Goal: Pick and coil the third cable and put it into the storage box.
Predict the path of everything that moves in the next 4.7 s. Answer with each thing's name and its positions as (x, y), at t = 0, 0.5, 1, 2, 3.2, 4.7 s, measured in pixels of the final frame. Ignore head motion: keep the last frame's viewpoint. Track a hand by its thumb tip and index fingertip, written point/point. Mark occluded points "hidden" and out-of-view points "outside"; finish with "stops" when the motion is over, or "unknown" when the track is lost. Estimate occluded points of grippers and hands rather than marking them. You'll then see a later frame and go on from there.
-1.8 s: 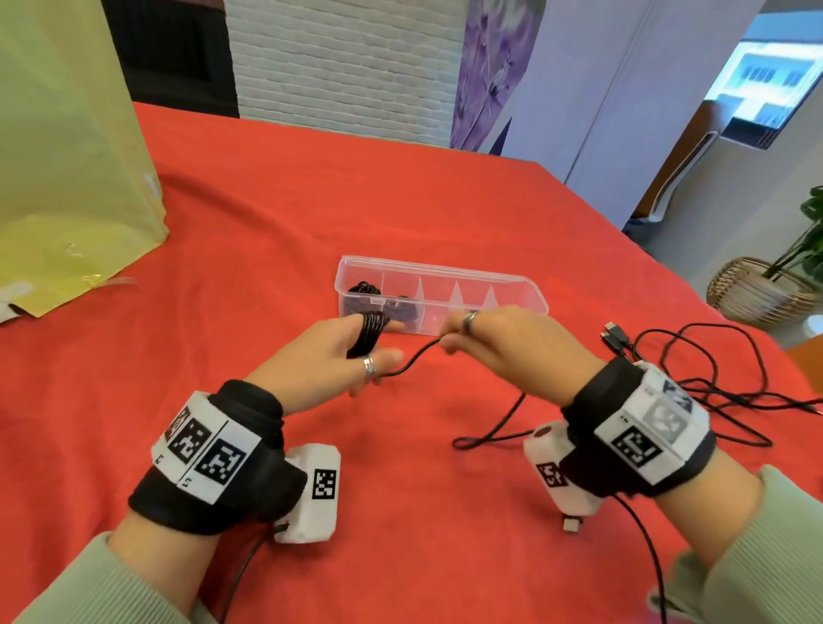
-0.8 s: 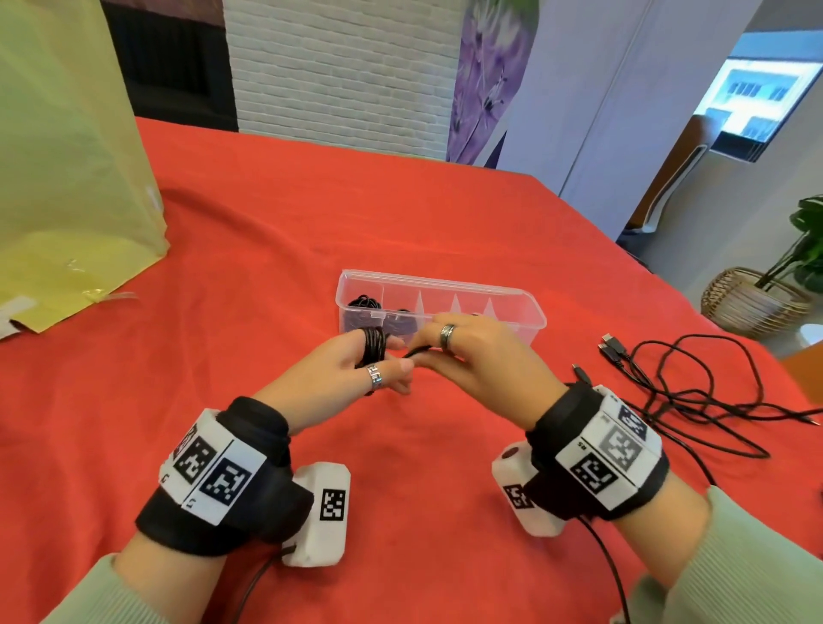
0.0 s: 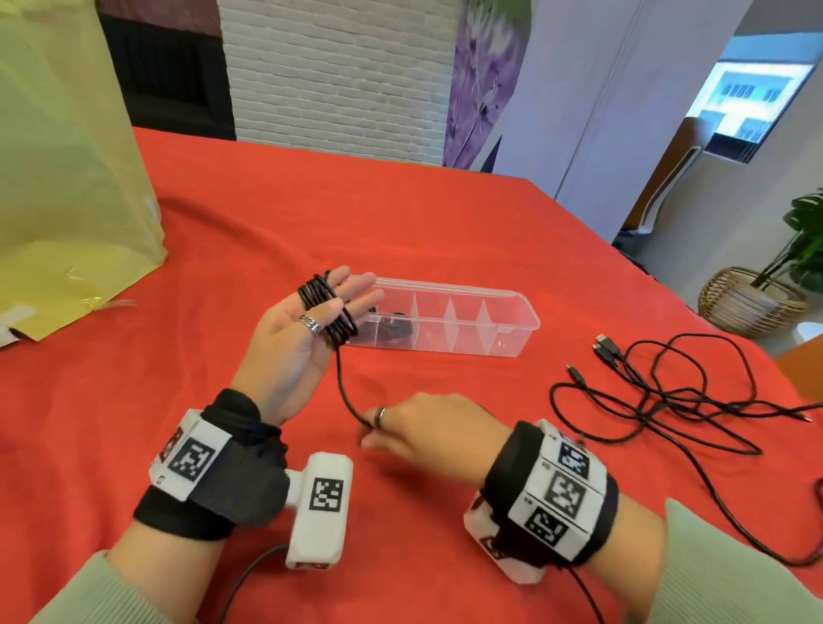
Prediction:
black USB cable: (328, 313) (386, 357) (332, 308) (385, 360) (401, 359) (394, 358)
left hand: (341, 301)/(353, 270) (409, 348)/(429, 355) (357, 312)/(370, 290) (391, 320)/(386, 356) (406, 365)/(384, 361) (380, 322)/(385, 348)
right hand: (360, 439)/(366, 429) (397, 286)/(400, 297) (372, 429)/(392, 441) (424, 311)/(371, 360) (412, 333)/(393, 344) (406, 342)/(404, 332)

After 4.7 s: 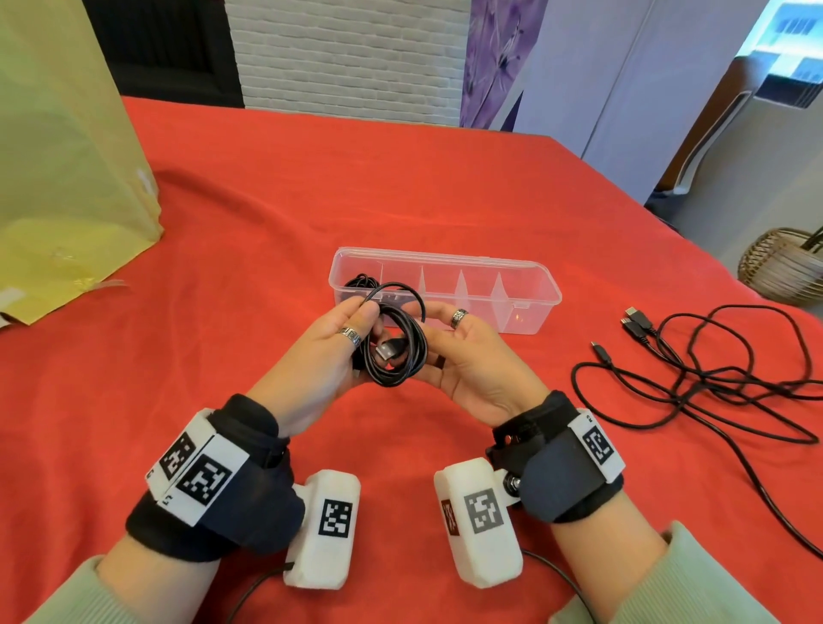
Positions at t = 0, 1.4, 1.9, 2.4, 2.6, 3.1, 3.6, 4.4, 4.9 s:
black USB cable: (392, 341) (373, 329) (396, 337) (377, 340) (387, 333) (380, 330) (374, 345) (375, 360) (376, 365)
left hand: (376, 301)/(381, 329) (353, 285)/(378, 317) (385, 297)/(405, 307) (370, 298)/(389, 310) (385, 305)/(394, 305) (375, 296)/(391, 303) (393, 359)/(403, 308) (400, 368)/(412, 305) (405, 395)/(416, 313)
right hand: (406, 323)/(404, 311) (439, 295)/(451, 292) (413, 323)/(397, 330) (392, 337)/(385, 313) (401, 328)/(383, 310) (395, 326)/(366, 344) (386, 342)/(376, 363) (402, 359)/(395, 348) (394, 359)/(387, 351)

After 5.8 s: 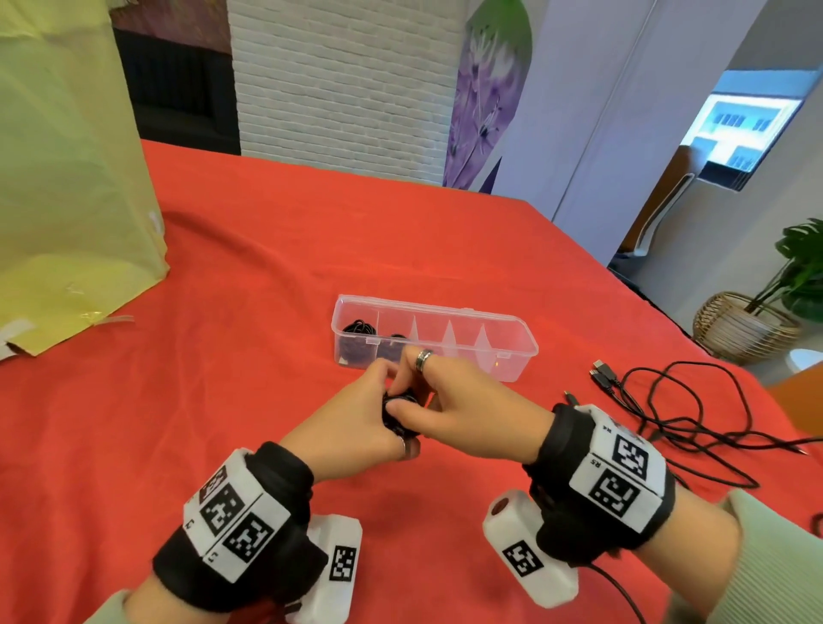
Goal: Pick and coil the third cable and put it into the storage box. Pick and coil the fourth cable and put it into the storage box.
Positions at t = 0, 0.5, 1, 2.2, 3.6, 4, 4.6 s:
black USB cable: (400, 414) (453, 397) (457, 357) (435, 344) stops
long black cable: (679, 427) (679, 427) (679, 427) (679, 427) (679, 427) (619, 437) (640, 453)
left hand: (418, 439)/(413, 399) (443, 416)/(443, 394) (457, 399)/(459, 380) (395, 340)/(402, 339) (395, 341)/(403, 341) (398, 342)/(404, 342) (514, 353)/(501, 319)
right hand: (389, 403)/(400, 398) (458, 377)/(468, 379) (464, 363)/(441, 341) (424, 338)/(437, 331) (444, 309)/(443, 303) (592, 415)/(606, 407) (588, 363)/(580, 362)

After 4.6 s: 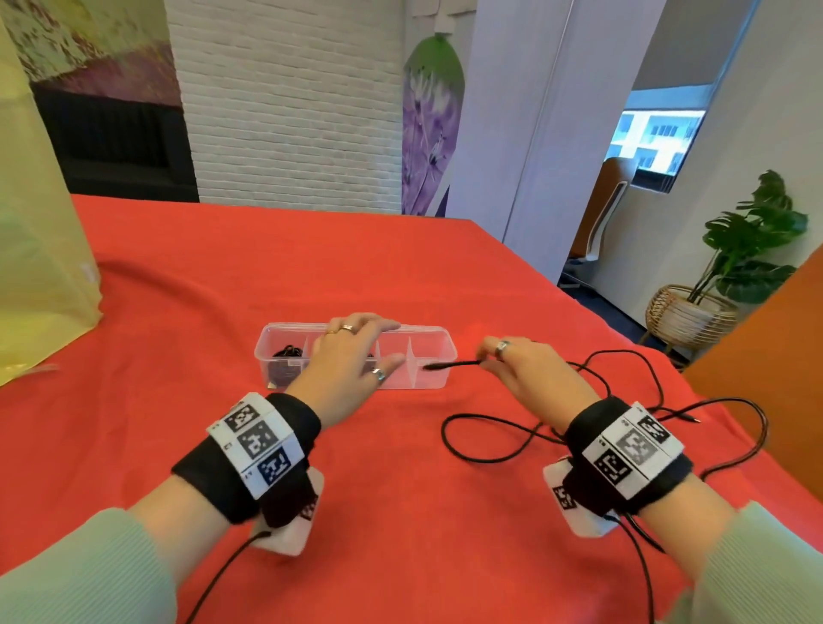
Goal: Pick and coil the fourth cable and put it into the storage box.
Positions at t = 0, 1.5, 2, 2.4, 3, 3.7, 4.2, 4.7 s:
long black cable: (527, 431) (371, 403) (329, 364) (274, 450) (374, 375) (408, 374) (255, 388) (249, 399)
left hand: (404, 353)/(400, 325) (257, 321)/(283, 339) (257, 338)/(301, 331) (300, 370)/(320, 390) (231, 340)/(249, 367) (269, 357)/(298, 386) (278, 361)/(305, 349) (299, 369)/(338, 406)
right hand: (482, 356)/(478, 357) (381, 372)/(397, 295) (319, 407)/(319, 426) (306, 465)/(311, 487) (481, 396)/(487, 410) (309, 394)/(317, 374) (299, 419)/(305, 425) (298, 362)/(322, 370)

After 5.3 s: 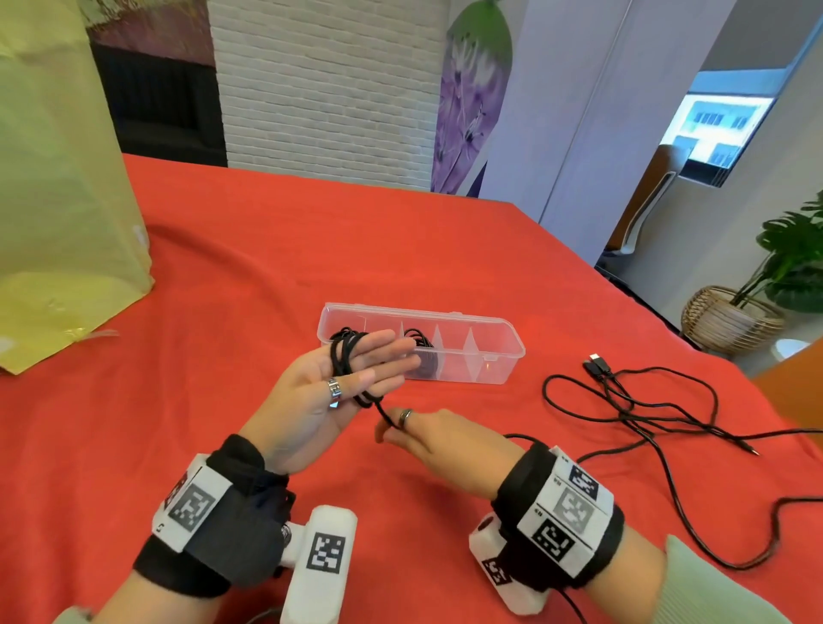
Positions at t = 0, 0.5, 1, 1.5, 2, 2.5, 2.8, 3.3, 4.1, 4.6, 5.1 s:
long black cable: (352, 369) (318, 358) (369, 399) (359, 380) (290, 347) (345, 347) (275, 324) (273, 335) (336, 369) (351, 380) (353, 385)
left hand: (383, 371)/(394, 335) (322, 321)/(338, 302) (377, 340)/(418, 386) (394, 405)/(417, 368) (298, 315)/(307, 281) (363, 359)/(366, 378) (270, 314)/(285, 332) (270, 327)/(291, 340) (368, 391)/(371, 346) (357, 414)/(388, 384) (379, 382)/(413, 364)
right hand: (380, 434)/(377, 438) (361, 494)/(377, 478) (389, 335)/(395, 339) (389, 344)/(369, 340) (394, 482)/(416, 496) (466, 352)/(488, 369) (596, 326)/(630, 337) (606, 279)/(612, 283) (416, 349)/(431, 357) (386, 406)/(413, 424) (386, 338)/(399, 358)

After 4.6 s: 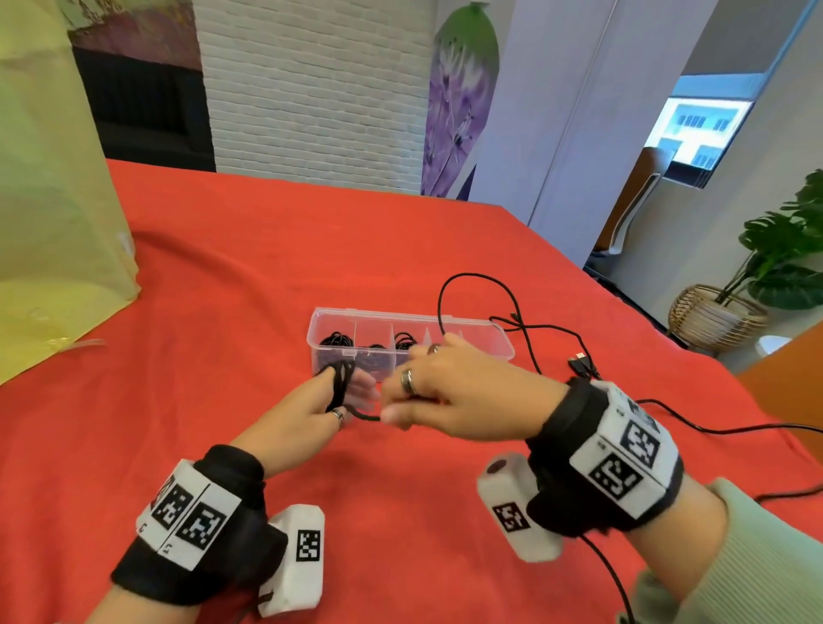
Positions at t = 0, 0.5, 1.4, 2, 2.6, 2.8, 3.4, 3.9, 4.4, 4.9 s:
long black cable: (341, 386) (343, 390) (223, 349) (330, 368) (321, 365) (332, 371) (331, 375) (323, 367) (333, 362) (265, 347)
left hand: (348, 419)/(378, 389) (368, 388)/(402, 369) (201, 314)/(231, 317) (320, 329)/(365, 336) (344, 341)/(346, 312) (343, 348)/(358, 322) (351, 353)/(384, 334) (351, 339)/(361, 322) (360, 382)/(354, 379) (288, 347)/(289, 355)
right hand: (376, 411)/(404, 429) (376, 343)/(389, 362) (574, 325)/(590, 346) (380, 378)/(372, 378) (375, 456)/(384, 456) (339, 479)/(342, 473) (379, 389)/(379, 395) (403, 458)/(420, 455) (473, 389)/(475, 398) (616, 343)/(621, 361)

